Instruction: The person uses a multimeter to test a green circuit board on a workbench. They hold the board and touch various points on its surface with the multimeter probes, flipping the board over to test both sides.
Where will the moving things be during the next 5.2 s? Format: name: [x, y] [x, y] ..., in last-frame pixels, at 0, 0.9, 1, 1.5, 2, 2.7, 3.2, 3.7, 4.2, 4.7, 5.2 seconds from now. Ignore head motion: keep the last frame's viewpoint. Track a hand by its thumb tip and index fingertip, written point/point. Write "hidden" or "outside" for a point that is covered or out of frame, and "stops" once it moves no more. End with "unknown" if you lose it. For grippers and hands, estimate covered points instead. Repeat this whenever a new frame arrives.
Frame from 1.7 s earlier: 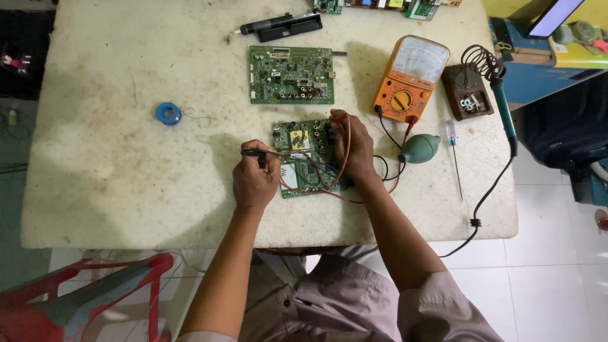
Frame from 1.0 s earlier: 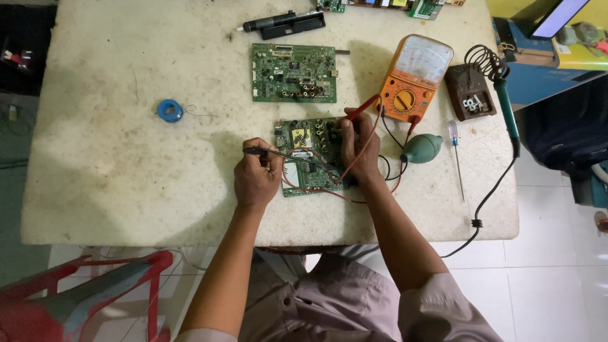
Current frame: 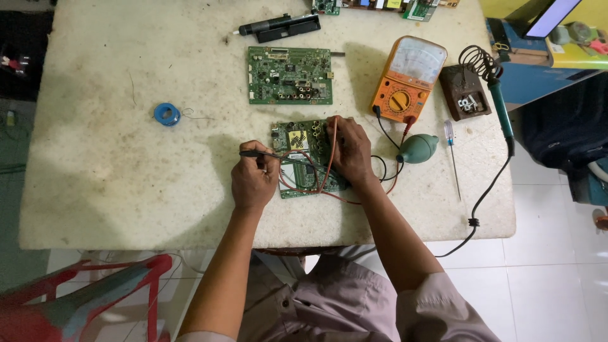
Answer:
red multimeter probe: [334, 123] [353, 114] [353, 115] [345, 119] [340, 123] [354, 112] [354, 113] [367, 159] [361, 158] [360, 157] [366, 154]
right hand: [327, 129]/[327, 120] [343, 126]/[340, 116] [343, 126]/[340, 116] [334, 131]/[334, 121] [330, 132]/[331, 124] [339, 125]/[337, 116] [338, 125]/[339, 117] [349, 148]/[358, 149] [341, 149]/[349, 148] [339, 148]/[346, 148] [344, 142]/[351, 141]

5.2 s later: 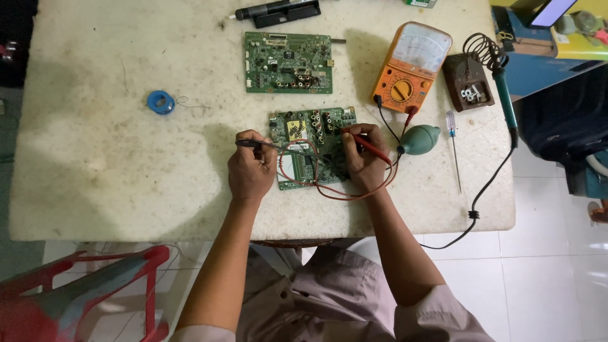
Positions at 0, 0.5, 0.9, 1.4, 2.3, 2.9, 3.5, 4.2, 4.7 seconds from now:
right hand: [344, 132]/[350, 131] [342, 131]/[349, 130] [342, 131]/[350, 130] [342, 126]/[349, 123] [341, 143]/[348, 141] [335, 145]/[342, 143] [336, 142]/[342, 140] [336, 142]/[342, 139] [334, 137]/[340, 135]

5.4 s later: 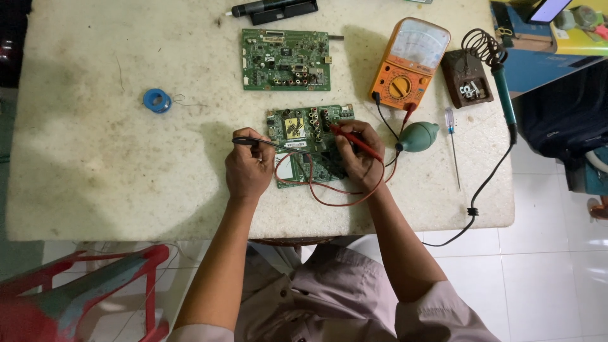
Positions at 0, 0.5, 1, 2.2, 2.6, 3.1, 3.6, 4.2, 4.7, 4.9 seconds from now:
red multimeter probe: [355, 141] [352, 138] [354, 137] [346, 133] [347, 133] [368, 134] [397, 171] [395, 170] [377, 165] [376, 164]
right hand: [337, 133]/[342, 127] [336, 134]/[337, 127] [338, 131]/[341, 124] [333, 130]/[334, 120] [333, 129]/[334, 120] [355, 124]/[357, 115] [389, 159]/[393, 156] [384, 159]/[387, 157] [364, 156]/[367, 151] [364, 157]/[365, 151]

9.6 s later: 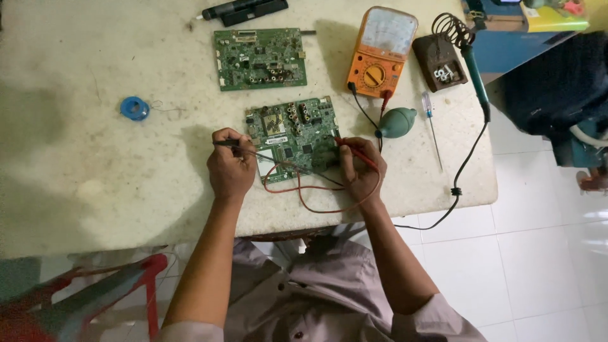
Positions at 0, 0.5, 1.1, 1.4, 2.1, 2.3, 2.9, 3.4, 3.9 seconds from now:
green circuit board with white label: [295, 140] [295, 140] [295, 140] [295, 140] [300, 122] stops
red multimeter probe: [357, 154] [377, 174] [367, 171] [359, 167] [368, 155] [363, 155] stops
black multimeter probe: [227, 143] [227, 143] [227, 144] [228, 144] [221, 159] [238, 154] stops
left hand: [243, 138]/[238, 139] [244, 138]/[237, 138] [244, 139]/[237, 139] [244, 140]/[237, 139] [232, 142]/[239, 131] [256, 146]/[247, 129] [255, 148]/[243, 131] stops
right hand: [340, 145]/[342, 140] [363, 163]/[366, 163] [358, 153]/[360, 141] [334, 162]/[347, 145] [351, 147]/[361, 132] [345, 147]/[357, 132] [339, 150]/[353, 129] [338, 151]/[352, 131] [338, 153]/[348, 132]

